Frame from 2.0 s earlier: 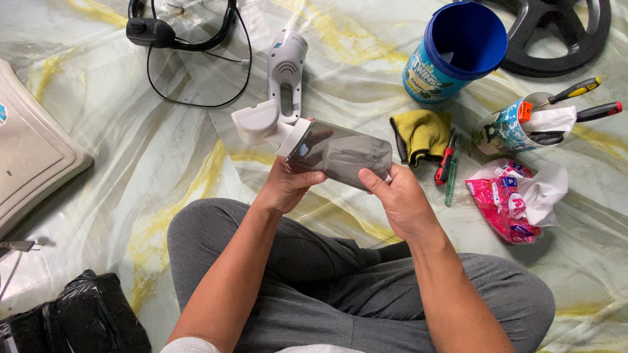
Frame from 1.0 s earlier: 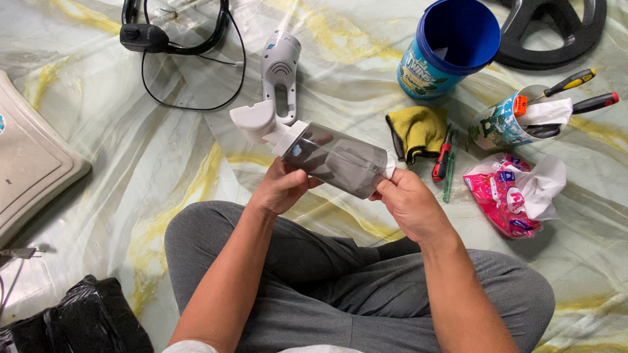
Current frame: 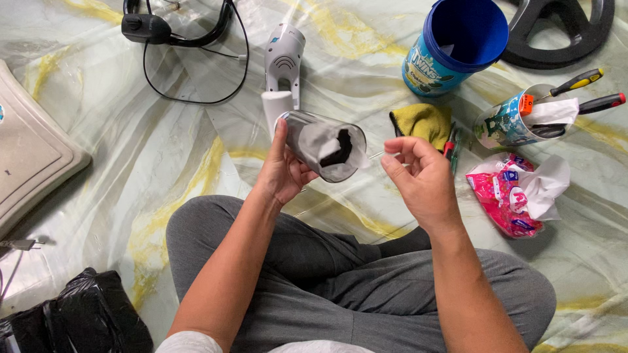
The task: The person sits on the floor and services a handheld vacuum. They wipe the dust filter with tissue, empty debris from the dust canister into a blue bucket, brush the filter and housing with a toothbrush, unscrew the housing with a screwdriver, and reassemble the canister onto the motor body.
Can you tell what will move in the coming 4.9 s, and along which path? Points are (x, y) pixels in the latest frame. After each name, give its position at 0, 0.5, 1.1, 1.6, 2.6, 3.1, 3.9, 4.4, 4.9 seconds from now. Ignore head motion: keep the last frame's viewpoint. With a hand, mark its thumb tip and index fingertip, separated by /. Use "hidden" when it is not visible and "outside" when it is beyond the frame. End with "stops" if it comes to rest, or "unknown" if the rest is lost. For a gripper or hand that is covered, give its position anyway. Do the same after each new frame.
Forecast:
clear dust canister with white nozzle and filter: (316, 142) (329, 151) (340, 148) (346, 138) (333, 141) (344, 154) (343, 156) (343, 158) (346, 160)
left hand: (278, 121)/(319, 133) (294, 129)/(334, 142) (297, 131)/(339, 153) (326, 152)/(325, 137) (319, 151)/(323, 134) (306, 129)/(335, 163) (329, 160)/(329, 125) (330, 161)/(333, 128) (331, 167)/(336, 133)
right hand: (384, 159)/(386, 145) (345, 161)/(342, 130) (358, 145)/(348, 136) (390, 143)/(370, 143) (377, 165)/(377, 137) (370, 161)/(364, 128) (359, 159)/(367, 137) (358, 161)/(360, 138) (348, 154)/(368, 143)

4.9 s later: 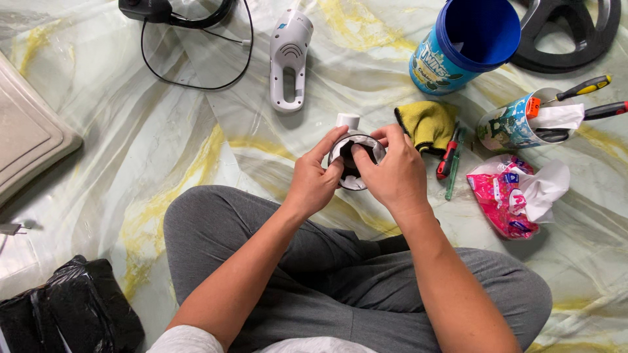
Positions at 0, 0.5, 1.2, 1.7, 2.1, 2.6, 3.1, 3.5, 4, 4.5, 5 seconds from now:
clear dust canister with white nozzle and filter: (353, 155) (352, 153) (346, 143) (363, 142) (359, 138) (321, 133) (224, 90) (226, 87) (271, 100) (277, 113) (278, 113)
white vacuum motor body: (289, 58) (289, 58) (289, 58) (289, 58) (289, 58) (289, 58) (277, 45) (277, 42) (352, 78) (384, 131) (368, 144)
left hand: (338, 161)/(345, 127) (337, 157)/(342, 123) (298, 127)/(330, 113) (332, 151)/(363, 142) (335, 137)/(333, 119) (318, 122)/(323, 117) (180, 64)/(218, 57) (197, 46)/(216, 54) (279, 82)/(262, 87) (295, 98)/(279, 98) (340, 112)/(365, 116)
right hand: (357, 149)/(376, 139) (346, 165)/(374, 133) (370, 154)/(367, 124) (392, 130)/(360, 137) (358, 163)/(366, 130) (346, 157)/(356, 126) (255, 58)/(275, 55) (254, 62)/(275, 54) (348, 93)/(354, 94) (392, 149)/(383, 146) (376, 166)/(367, 163)

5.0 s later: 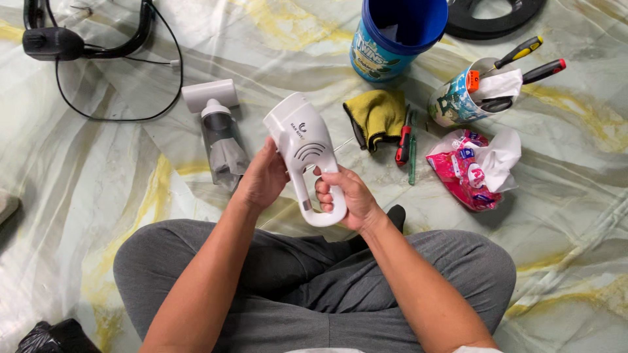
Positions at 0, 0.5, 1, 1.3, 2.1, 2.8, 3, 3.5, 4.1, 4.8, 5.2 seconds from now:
white vacuum motor body: (306, 155) (291, 148) (292, 151) (284, 162) (288, 156) (222, 126) (225, 125) (219, 128) (213, 143) (270, 192) (305, 216)
red and black screwdriver: (404, 138) (406, 132) (424, 114) (395, 132) (389, 133) (389, 139) stops
green toothbrush: (412, 158) (412, 158) (412, 158) (412, 158) (412, 158) (417, 139) (420, 86) (402, 28) (359, 191) (372, 204) (350, 212)
blue plastic bucket: (396, 34) (396, 34) (396, 34) (396, 34) (396, 34) (396, 34) (396, 34) (388, 20) (329, 149) (339, 193) (339, 193)
left hand: (270, 127)/(302, 125) (257, 121)/(291, 119) (274, 139)/(288, 123) (272, 148)/(288, 129) (263, 134)/(298, 132) (180, 118)/(235, 101) (186, 116)/(243, 103) (197, 119)/(242, 107) (187, 131)/(249, 123) (233, 168)/(290, 165) (270, 186)/(317, 189)
right hand: (324, 173)/(316, 171) (390, 129)/(413, 122) (409, 125)/(418, 117) (396, 147)/(384, 134) (382, 135)/(390, 126) (413, 134)/(428, 127) (399, 92)/(419, 75) (392, 39)/(398, 30) (361, 195)/(358, 182) (376, 223)/(373, 197) (359, 234)/(361, 216)

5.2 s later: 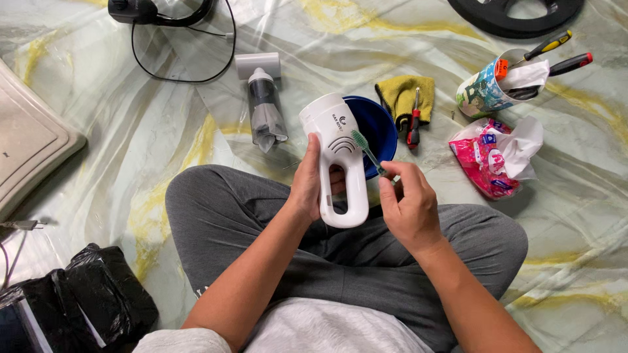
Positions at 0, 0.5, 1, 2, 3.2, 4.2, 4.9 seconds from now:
white vacuum motor body: (339, 155) (339, 155) (339, 154) (336, 154) (344, 156) (345, 155) (319, 148)
green toothbrush: (376, 163) (359, 173) (369, 164) (380, 171) (377, 167) (369, 171) (388, 153)
left hand: (308, 135)/(347, 148) (310, 136)/(349, 151) (308, 136)/(349, 151) (307, 135)/(353, 151) (321, 139)/(343, 141) (322, 137)/(343, 142) (327, 159)/(348, 139)
right hand: (383, 180)/(386, 164) (370, 185)/(368, 170) (378, 180)/(378, 164) (390, 183)/(388, 169) (387, 180)/(386, 167) (382, 184)/(380, 170) (387, 174)/(389, 160)

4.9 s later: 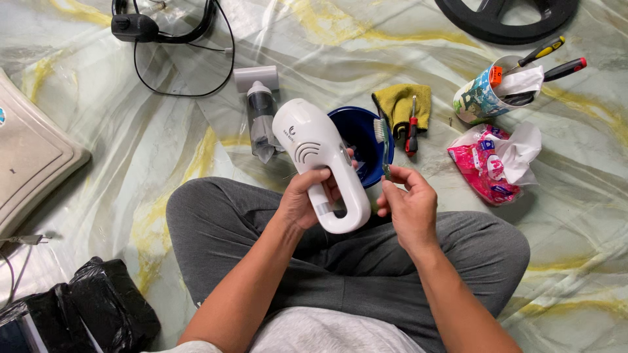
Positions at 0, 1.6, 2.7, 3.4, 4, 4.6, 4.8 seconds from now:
white vacuum motor body: (316, 159) (306, 146) (325, 143) (329, 173) stops
green toothbrush: (385, 162) (344, 107) (418, 131) (404, 144) (368, 177) (357, 175) (364, 172)
left hand: (324, 170)/(344, 150) (311, 175)/(341, 138) (336, 170)/(338, 150) (302, 154)/(324, 152) (305, 146)/(340, 153) (307, 146)/(337, 150) (302, 143)/(339, 149)
right hand: (384, 183)/(386, 169) (584, 315)/(613, 304) (365, 191)/(387, 192) (408, 182)/(398, 198) (378, 202)/(384, 187) (374, 200)/(373, 187) (382, 199)/(380, 186)

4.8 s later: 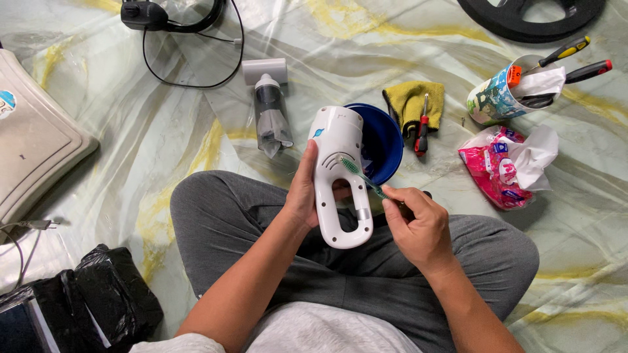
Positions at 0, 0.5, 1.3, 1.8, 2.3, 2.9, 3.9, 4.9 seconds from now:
white vacuum motor body: (339, 170) (333, 166) (295, 130) (295, 119) (307, 140) (324, 179) (322, 194) (322, 194)
red and black screwdriver: (423, 127) (423, 127) (423, 127) (423, 127) (424, 123) (429, 134) (391, 156) (388, 148)
green toothbrush: (373, 185) (387, 183) (520, 89) (447, 55) (412, 115) stops
left hand: (309, 141)/(346, 147) (302, 136)/(344, 144) (268, 109)/(309, 111) (269, 103)/(304, 103) (275, 120)/(310, 122) (307, 159)/(309, 134) (323, 183)/(305, 148) (300, 167)/(302, 146)
right hand: (388, 201)/(388, 188) (393, 199)/(394, 187) (451, 121)/(459, 112) (436, 131)/(442, 125) (414, 125)/(428, 125) (440, 145)/(443, 134) (407, 167)/(411, 147) (403, 155)/(417, 128)

